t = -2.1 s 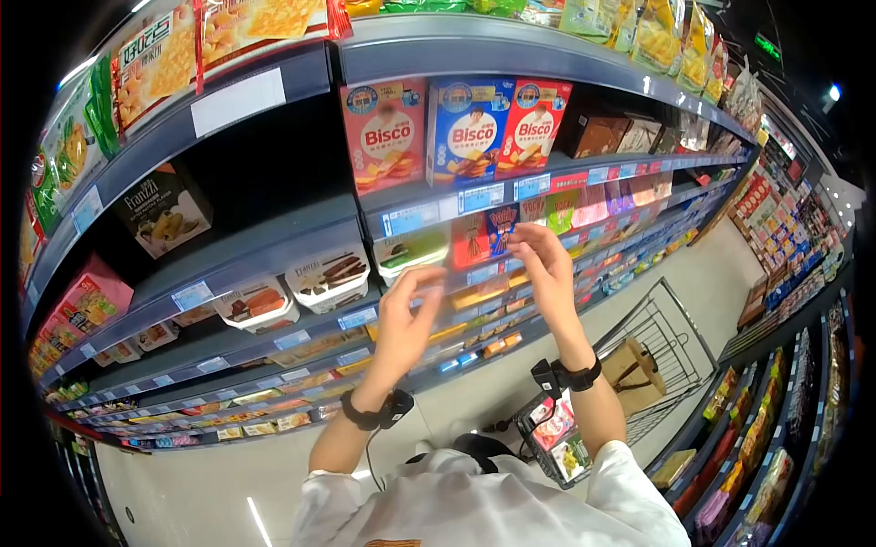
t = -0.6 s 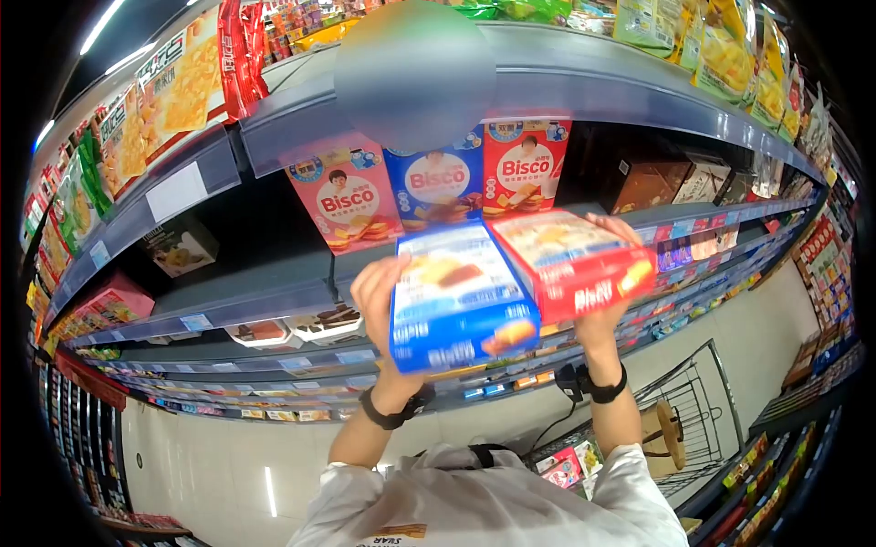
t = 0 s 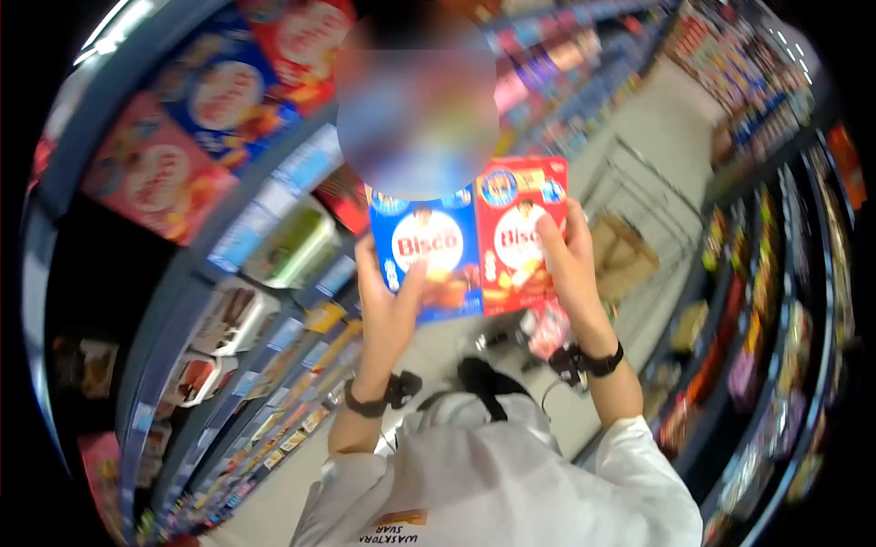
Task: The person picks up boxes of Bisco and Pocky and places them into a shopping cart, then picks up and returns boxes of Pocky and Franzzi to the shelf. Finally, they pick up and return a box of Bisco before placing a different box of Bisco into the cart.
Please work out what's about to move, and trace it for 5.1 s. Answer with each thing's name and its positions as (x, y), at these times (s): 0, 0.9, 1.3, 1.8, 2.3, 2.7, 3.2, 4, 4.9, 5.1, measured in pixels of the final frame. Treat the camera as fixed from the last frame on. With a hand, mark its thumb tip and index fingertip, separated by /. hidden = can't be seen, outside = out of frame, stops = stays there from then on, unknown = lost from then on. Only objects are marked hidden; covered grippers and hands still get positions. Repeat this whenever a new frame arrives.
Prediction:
blue Bisco box: (427, 252) (574, 327) (591, 303) (587, 286) (580, 291) (617, 195) stops
red Bisco box: (521, 235) (592, 350) (606, 325) (607, 303) (601, 304) (635, 209) stops
wire shopping cart: (616, 253) (616, 253) (616, 253) (616, 253) (616, 253) (616, 253) (616, 253) (632, 259) (646, 223) (646, 208)
left hand: (418, 259)/(391, 235) (559, 346)/(541, 331) (575, 317)/(562, 311) (579, 292)/(572, 281) (561, 299)/(560, 286) (574, 308)/(570, 309) (514, 365)/(526, 344) (523, 371)/(524, 342) (544, 331)/(545, 306) (555, 319)/(550, 297)
right hand: (540, 219)/(541, 197) (586, 359)/(595, 357) (598, 336)/(604, 335) (608, 310)/(612, 309) (602, 315)/(607, 309) (594, 333)/(594, 328) (566, 398)/(579, 380) (552, 406)/(581, 379) (579, 358)/(599, 338) (586, 344)/(604, 327)

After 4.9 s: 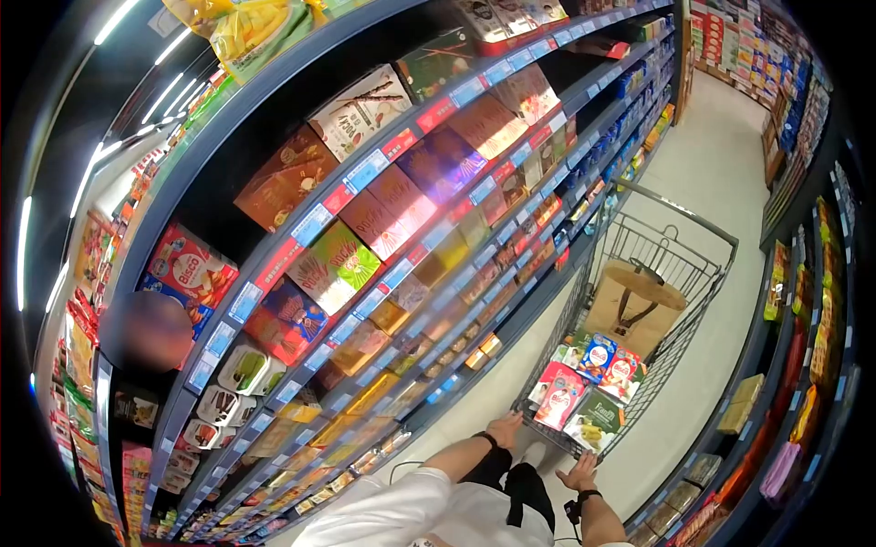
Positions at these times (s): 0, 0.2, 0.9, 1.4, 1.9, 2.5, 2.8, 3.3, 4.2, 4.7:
brown Pocky box: (287, 179) (287, 179) (287, 179) (287, 179) (287, 179) (287, 179) (287, 179) (287, 179) (301, 219) (503, 229)
wire shopping cart: (627, 328) (630, 312) (639, 273) (653, 250) (652, 239) stops
left hand: (512, 444)/(520, 418) (522, 434)/(525, 409) (547, 389)/(552, 364) (569, 360)/(572, 335) (577, 343)/(578, 322) (484, 286)/(481, 273) (350, 252)/(346, 237) (255, 208)/(232, 203) (257, 245)/(231, 248) (452, 205)/(448, 187)
right hand: (552, 473)/(586, 451) (561, 460)/(594, 439) (589, 421)/(618, 395) (608, 394)/(635, 369) (614, 385)/(636, 355) (573, 305)/(570, 298) (461, 249)/(446, 241) (312, 170)/(290, 147) (327, 186)/(300, 135) (542, 199)/(548, 182)

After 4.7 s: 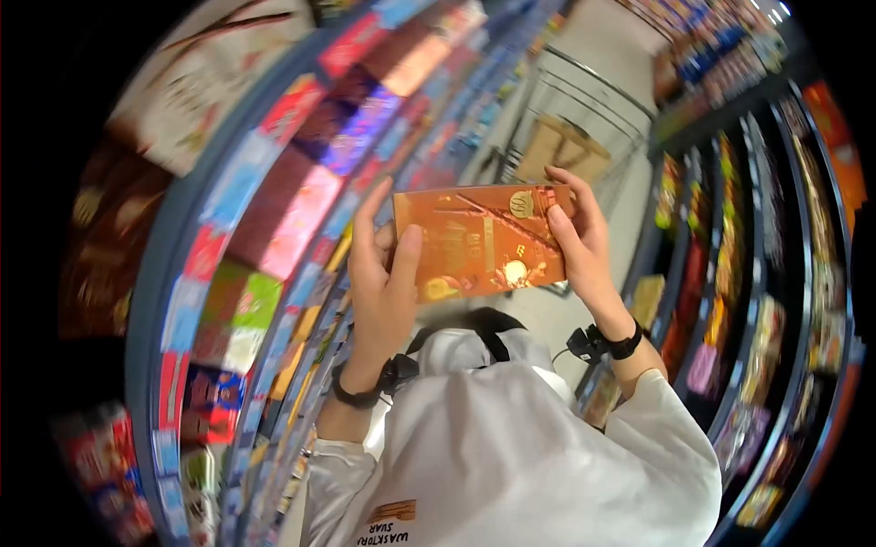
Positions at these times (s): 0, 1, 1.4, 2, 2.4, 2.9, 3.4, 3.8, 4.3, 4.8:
brown Pocky box: (482, 241) (556, 231) (550, 207) stops
brown Pocky box: (109, 246) (109, 246) (109, 246) (109, 246) (109, 246) (109, 246) (109, 246) (103, 279) (130, 389) (403, 189)
left hand: (416, 230)/(392, 186) (555, 214)/(546, 201) (548, 196)/(537, 190) (537, 205)/(533, 200) (517, 233)/(515, 230) (299, 379)/(287, 360) (133, 451)/(99, 436) (100, 371)/(70, 376) (169, 511)/(144, 528) (256, 431)/(196, 400)
right hand: (551, 211)/(547, 174) (578, 232)/(579, 232) (568, 206)/(571, 205) (574, 215)/(574, 207) (535, 237)/(528, 232) (358, 284)/(338, 275) (75, 351)/(41, 322) (92, 302)/(49, 274) unknown

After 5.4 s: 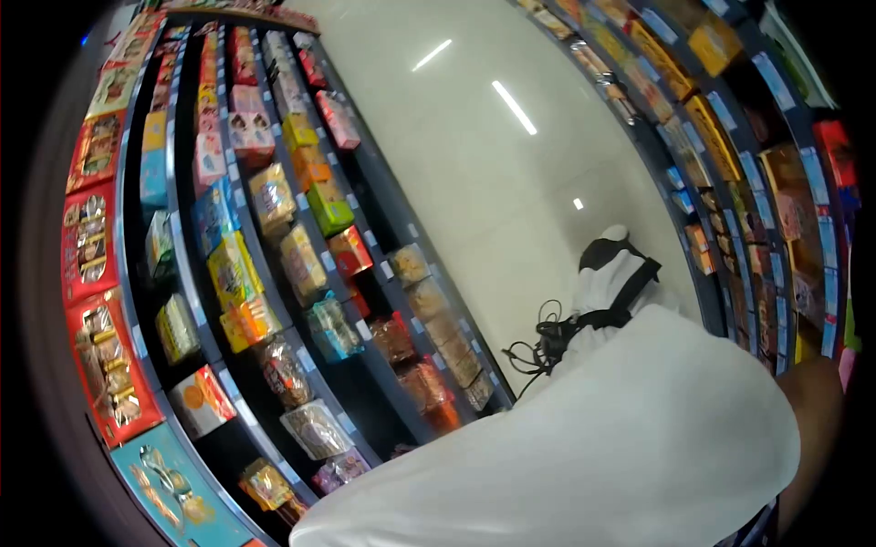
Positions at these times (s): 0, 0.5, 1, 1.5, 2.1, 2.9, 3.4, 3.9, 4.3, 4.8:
brown Pocky box: hidden hidden outside outside outside (651, 443) (659, 444) (636, 401) stops

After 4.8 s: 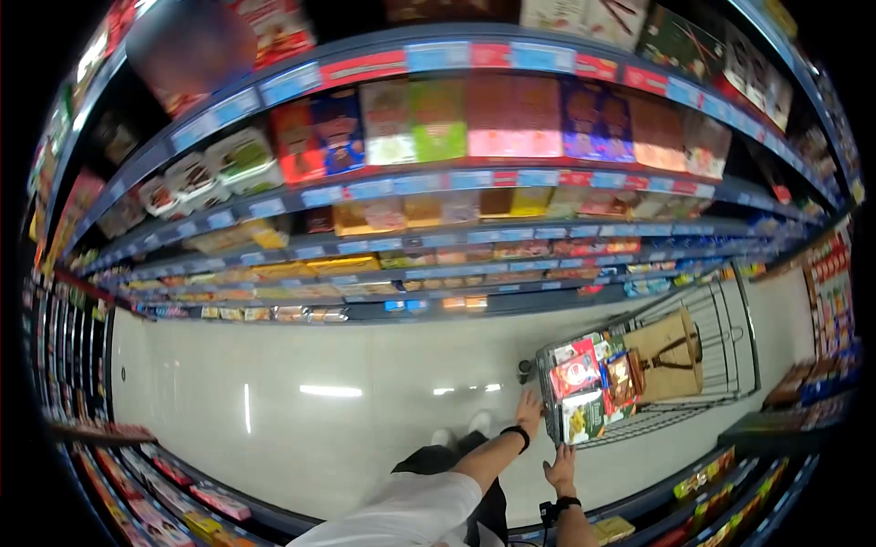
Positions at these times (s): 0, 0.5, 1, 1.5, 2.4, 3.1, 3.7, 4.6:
wire shopping cart: (650, 365) (629, 383) (607, 392) (598, 388) (593, 382) stops
left hand: (533, 417)/(543, 402) (527, 473)/(531, 465) unknown
right hand: (543, 463)/(562, 443) (531, 481)/(540, 459) (586, 478)/(592, 456) (585, 474)/(587, 453) (579, 476)/(582, 454) stops

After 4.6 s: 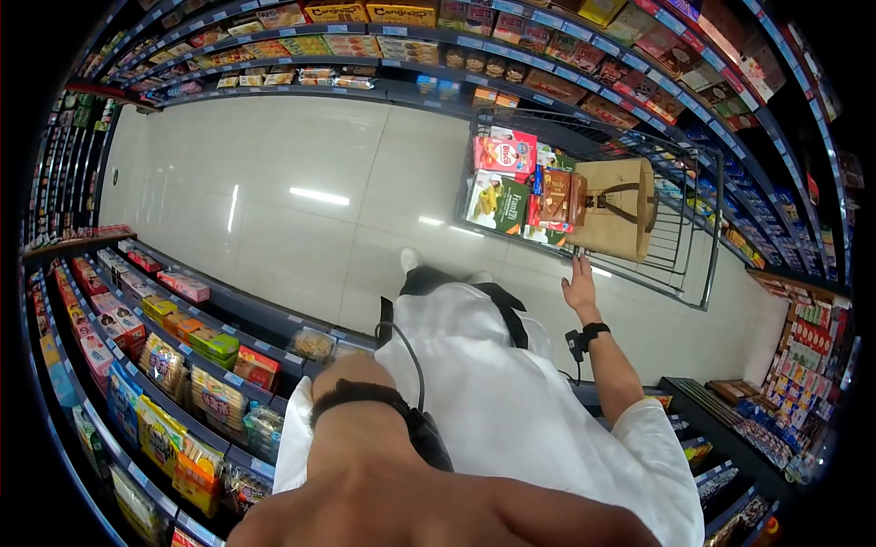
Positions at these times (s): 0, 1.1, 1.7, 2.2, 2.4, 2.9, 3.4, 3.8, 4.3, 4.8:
left hand: outside outside outside (496, 137)/(542, 98) (483, 150)/(534, 117) (356, 163)/(388, 148) (473, 149)/(480, 143) (497, 181)/(494, 182) (478, 171)/(473, 167) (426, 154)/(417, 161)

